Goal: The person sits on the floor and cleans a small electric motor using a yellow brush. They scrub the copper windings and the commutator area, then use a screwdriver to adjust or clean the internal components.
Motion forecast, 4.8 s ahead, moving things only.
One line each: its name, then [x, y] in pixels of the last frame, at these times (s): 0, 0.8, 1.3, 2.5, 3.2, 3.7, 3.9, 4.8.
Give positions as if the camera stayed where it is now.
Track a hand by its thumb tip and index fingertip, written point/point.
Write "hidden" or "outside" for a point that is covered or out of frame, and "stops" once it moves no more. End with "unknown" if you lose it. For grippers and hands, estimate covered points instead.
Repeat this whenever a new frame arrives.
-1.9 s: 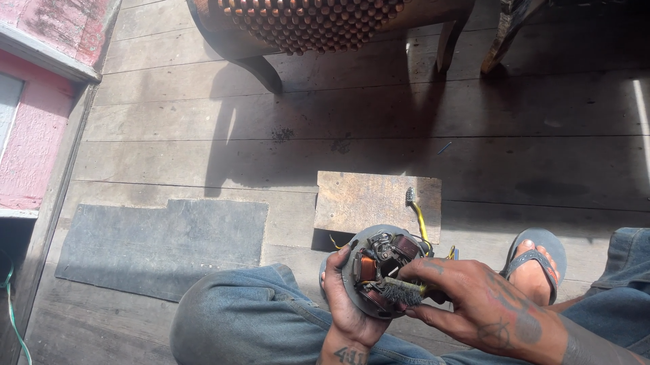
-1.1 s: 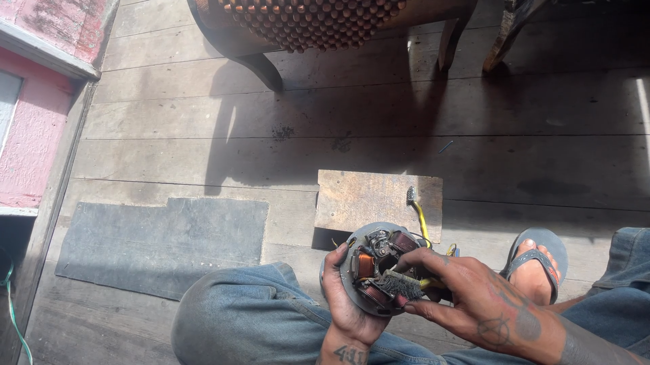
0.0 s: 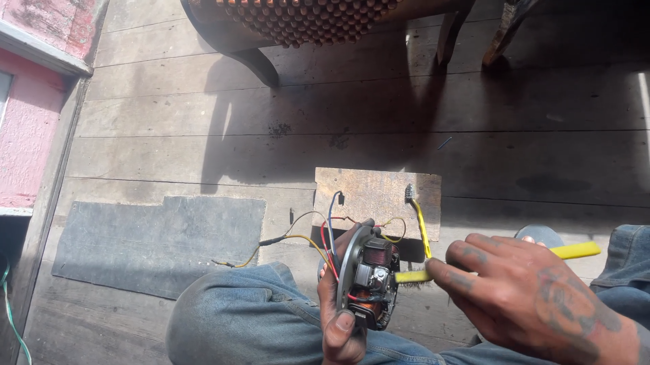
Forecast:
small electric motor stator with wires: [368, 278] [368, 279] [365, 280] [372, 273] [374, 271] [366, 272] [351, 276] [335, 241]
yellow wire brush: [498, 264] [490, 291] [486, 271] [518, 236] [539, 188] [511, 194] [487, 202] [470, 234]
left hand: [351, 315]/[359, 229] [351, 319]/[355, 228] [345, 318]/[354, 228] [347, 286]/[367, 233] [356, 284]/[351, 238] [343, 280]/[354, 244] [326, 282]/[347, 255] [305, 245]/[330, 216]
right hand: [448, 290]/[435, 281] [438, 299]/[438, 294] [439, 290]/[431, 281] [465, 254]/[446, 249] [516, 195]/[522, 194] [505, 198]/[525, 208] [492, 210]/[506, 215] [463, 213]/[480, 214]

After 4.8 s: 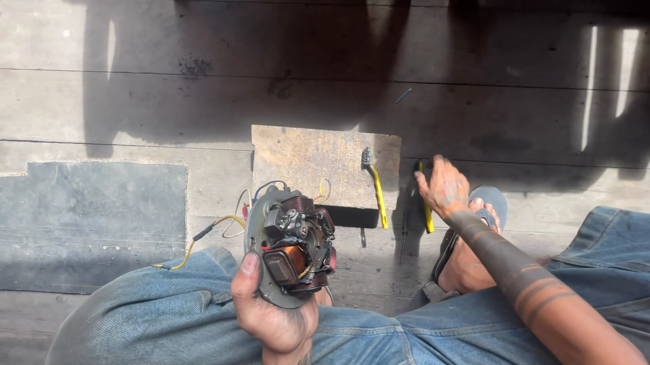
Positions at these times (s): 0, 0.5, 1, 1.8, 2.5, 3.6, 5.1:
small electric motor stator with wires: [289, 246] [319, 260] [329, 284] [329, 360] [328, 347] [323, 348] [327, 343]
yellow wire brush: [378, 187] [392, 183] [489, 199] [459, 328] [450, 288] [457, 339] [457, 352]
left hand: [249, 260]/[279, 210] [289, 261]/[305, 217] [307, 310]/[301, 221] outside/[300, 262] outside/[297, 264] outside/[295, 254] outside/[293, 259]
right hand: [415, 176]/[431, 176] [397, 195]/[406, 196] [504, 207]/[472, 191] [486, 311]/[434, 274] [468, 283]/[424, 245] [476, 309]/[424, 276] [471, 322]/[421, 285]

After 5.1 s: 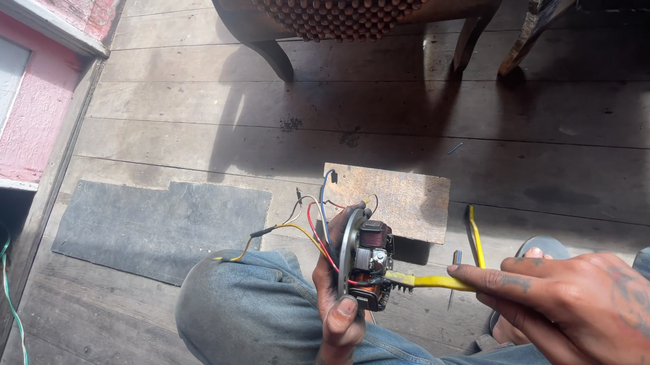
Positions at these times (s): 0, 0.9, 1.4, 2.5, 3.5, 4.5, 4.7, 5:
yellow wire brush: [463, 284] [460, 290] [461, 281] [533, 243] [469, 284] [474, 266] [470, 270] [469, 271]
left hand: [352, 301]/[348, 212] [348, 296]/[338, 211] [345, 300]/[343, 213] [341, 312]/[348, 213] [346, 329]/[352, 227] [341, 322]/[350, 220] [343, 319]/[350, 220] [346, 315]/[350, 220]
right hand: [494, 299]/[448, 262] [504, 318]/[452, 267] [506, 310]/[458, 265] [579, 273]/[538, 236] [506, 295]/[476, 257] [503, 302]/[468, 255] [500, 303]/[467, 257] [496, 308]/[465, 259]

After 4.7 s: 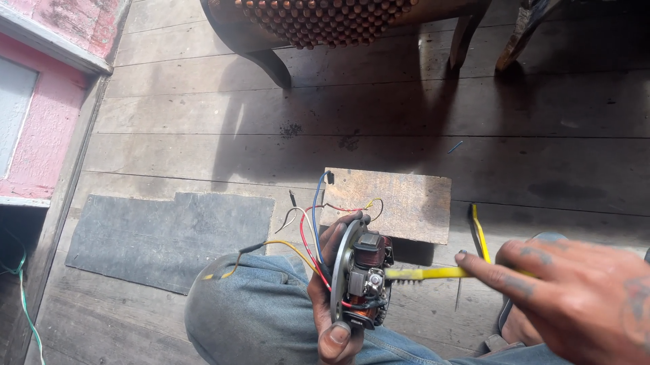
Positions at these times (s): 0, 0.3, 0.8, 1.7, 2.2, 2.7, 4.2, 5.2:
small electric motor stator with wires: [362, 276] [362, 274] [366, 273] [346, 265] [352, 264] [356, 264] [404, 280] [413, 255]
left hand: [337, 328]/[344, 228] [340, 324]/[345, 227] [342, 325]/[347, 225] outside/[337, 304] unknown
right hand: [502, 305]/[465, 259] [498, 309]/[463, 261] [514, 290]/[470, 262] [507, 297]/[467, 255] [494, 285]/[457, 250] [508, 258]/[465, 237] [506, 261]/[515, 252] [517, 232]/[511, 210]

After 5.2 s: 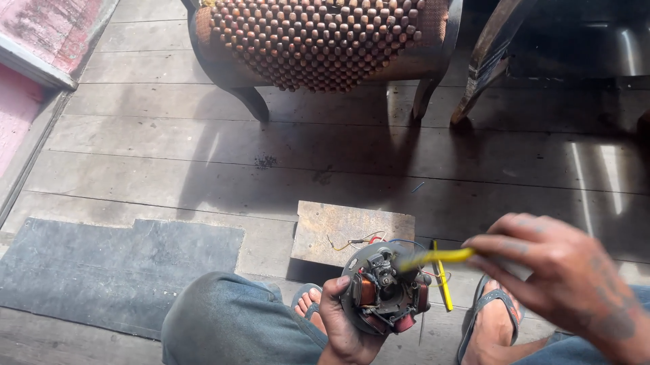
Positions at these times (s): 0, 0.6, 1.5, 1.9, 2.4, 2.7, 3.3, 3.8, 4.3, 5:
small electric motor stator with wires: [384, 288] [385, 286] [392, 305] [377, 299] [323, 288] [321, 283] [342, 303] [360, 308] [382, 319] [378, 319]
yellow wire brush: [459, 254] [382, 183] [439, 277] [480, 206] [444, 248] [435, 251] [421, 273] stops
blue-handled screwdriver: [424, 322] [424, 322] [424, 322] [424, 322] [424, 322] [424, 322] [434, 295] [484, 296] [463, 303] [517, 307]
left hand: [348, 276]/[392, 259] [356, 281]/[399, 265] [386, 338]/[395, 259] [377, 336]/[377, 255] [325, 318]/[313, 254] [322, 311]/[312, 250] [341, 338]/[339, 261] [364, 340]/[359, 267] [389, 358]/[386, 279] [358, 336]/[385, 276]
right hand: [473, 267]/[467, 248] [459, 247]/[454, 229] [478, 267]/[466, 251] [490, 215]/[491, 206] [464, 278]/[461, 273] [450, 287]/[452, 283] [431, 291]/[438, 290] [505, 290]/[504, 282] [456, 316]/[453, 302] [525, 317]/[520, 295]

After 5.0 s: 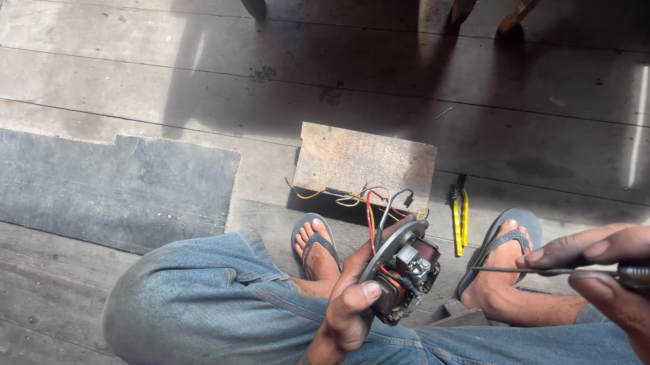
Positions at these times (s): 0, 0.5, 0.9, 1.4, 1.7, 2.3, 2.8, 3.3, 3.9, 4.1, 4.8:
small electric motor stator with wires: [401, 270] [407, 274] [409, 286] [408, 288] [408, 288] [416, 296] [413, 295] [416, 296] [416, 302] stops
blue-handled screwdriver: [599, 273] [581, 284] [558, 284] [539, 287] [531, 287] [536, 293] [525, 292] [523, 290] [536, 297] [536, 298] [529, 300]
left hand: [379, 290]/[410, 219] [391, 307]/[410, 220] [410, 324]/[418, 230] [410, 327]/[421, 233] [410, 324]/[425, 236] [417, 332]/[434, 246] [416, 336]/[432, 244] [422, 337]/[434, 248] [433, 345]/[437, 254] stops
right hand: [586, 278]/[587, 253] [557, 292]/[563, 267] [545, 297]/[546, 268] [521, 305]/[516, 282] [497, 304]/[495, 279] [481, 308]/[478, 280] [481, 309]/[475, 282] [480, 305]/[478, 286] [498, 317]/[494, 292] [502, 317]/[497, 289] [489, 320]/[471, 294]

